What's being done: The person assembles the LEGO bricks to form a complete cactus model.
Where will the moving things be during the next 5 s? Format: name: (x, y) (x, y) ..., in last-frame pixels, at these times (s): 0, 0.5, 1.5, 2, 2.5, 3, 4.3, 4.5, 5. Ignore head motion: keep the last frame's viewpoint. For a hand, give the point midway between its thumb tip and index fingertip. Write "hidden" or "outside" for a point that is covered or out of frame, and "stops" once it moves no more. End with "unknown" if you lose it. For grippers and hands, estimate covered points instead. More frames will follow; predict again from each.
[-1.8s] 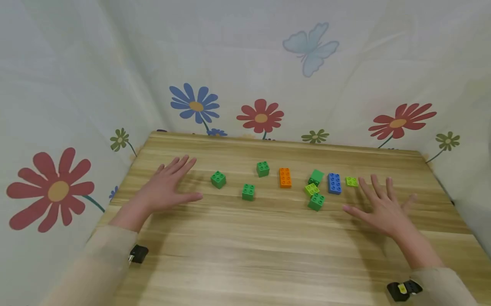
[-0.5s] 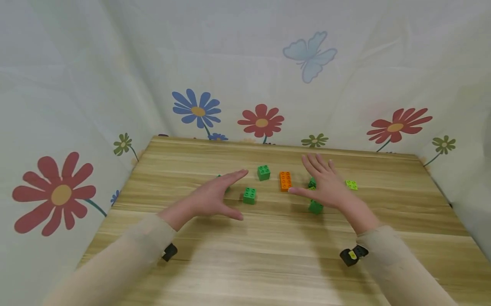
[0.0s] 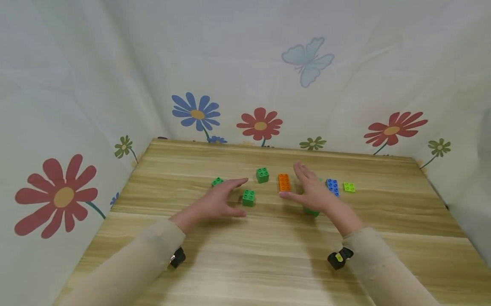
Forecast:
orange rectangular brick: (284, 183) (284, 183) (280, 187) (274, 194) (275, 194) (274, 193) (261, 191) (259, 194) (258, 196)
right hand: (281, 178) (279, 183) (274, 188) (269, 196) (272, 191) (269, 193) (257, 192) (255, 194) (253, 197)

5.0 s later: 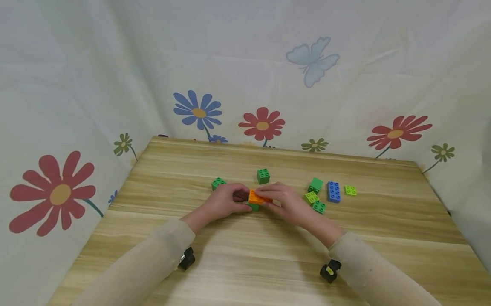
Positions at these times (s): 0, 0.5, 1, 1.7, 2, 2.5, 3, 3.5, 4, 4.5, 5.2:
right hand: (253, 198) (253, 200) (252, 200) (255, 199) (259, 199) (272, 197) (278, 197) (285, 196) (298, 192) (305, 196) (302, 197)

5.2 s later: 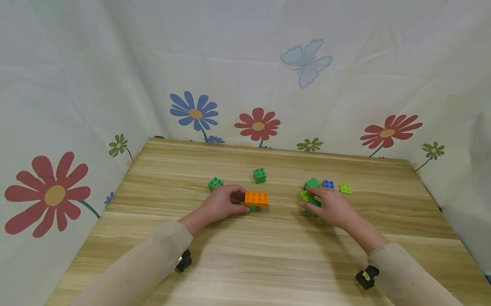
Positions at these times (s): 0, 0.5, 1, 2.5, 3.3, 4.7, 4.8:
lime green square brick: (306, 196) (294, 197) (285, 196) (283, 196) (282, 193) (252, 193) (252, 194)
right hand: (297, 195) (285, 198) (279, 195) (276, 195) (276, 191) (248, 193) (247, 194)

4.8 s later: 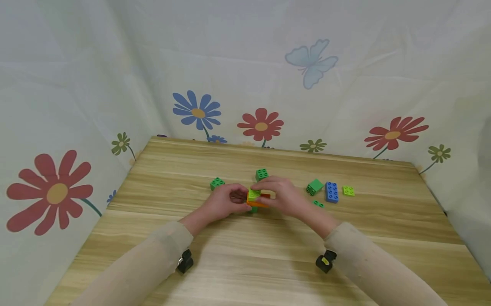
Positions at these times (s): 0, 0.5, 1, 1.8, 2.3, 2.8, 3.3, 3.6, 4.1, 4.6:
right hand: (249, 195) (248, 196) (247, 196) (256, 194) (287, 191) (321, 188) (325, 189) stops

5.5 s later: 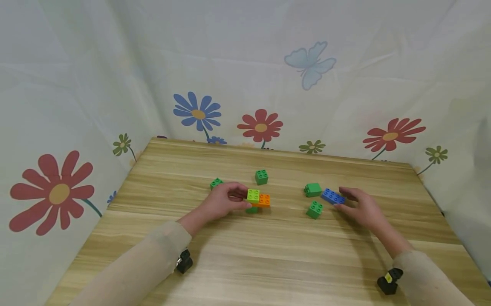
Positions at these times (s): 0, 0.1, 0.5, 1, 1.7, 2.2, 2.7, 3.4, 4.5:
blue rectangular brick: (333, 197) (333, 197) (333, 198) (323, 182) (285, 178) (263, 185) (253, 190) (248, 190) (247, 192)
left hand: (246, 197) (246, 197) (246, 198) (246, 198) (246, 198) (246, 198) (246, 197) (246, 196) (236, 197)
right hand: (329, 195) (328, 195) (329, 195) (320, 182) (282, 179) (261, 185) (251, 190) (246, 192) (245, 193)

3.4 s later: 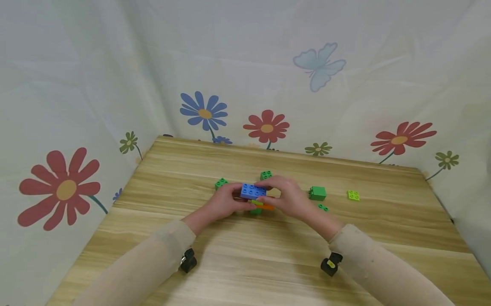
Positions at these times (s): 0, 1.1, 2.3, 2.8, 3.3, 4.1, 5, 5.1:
green square brick: (221, 184) (221, 184) (221, 184) (221, 184) (221, 184) (223, 186) (229, 175) (231, 175)
left hand: (250, 197) (241, 198) (219, 182) (219, 182) (219, 184) (218, 186) (223, 174) (226, 174)

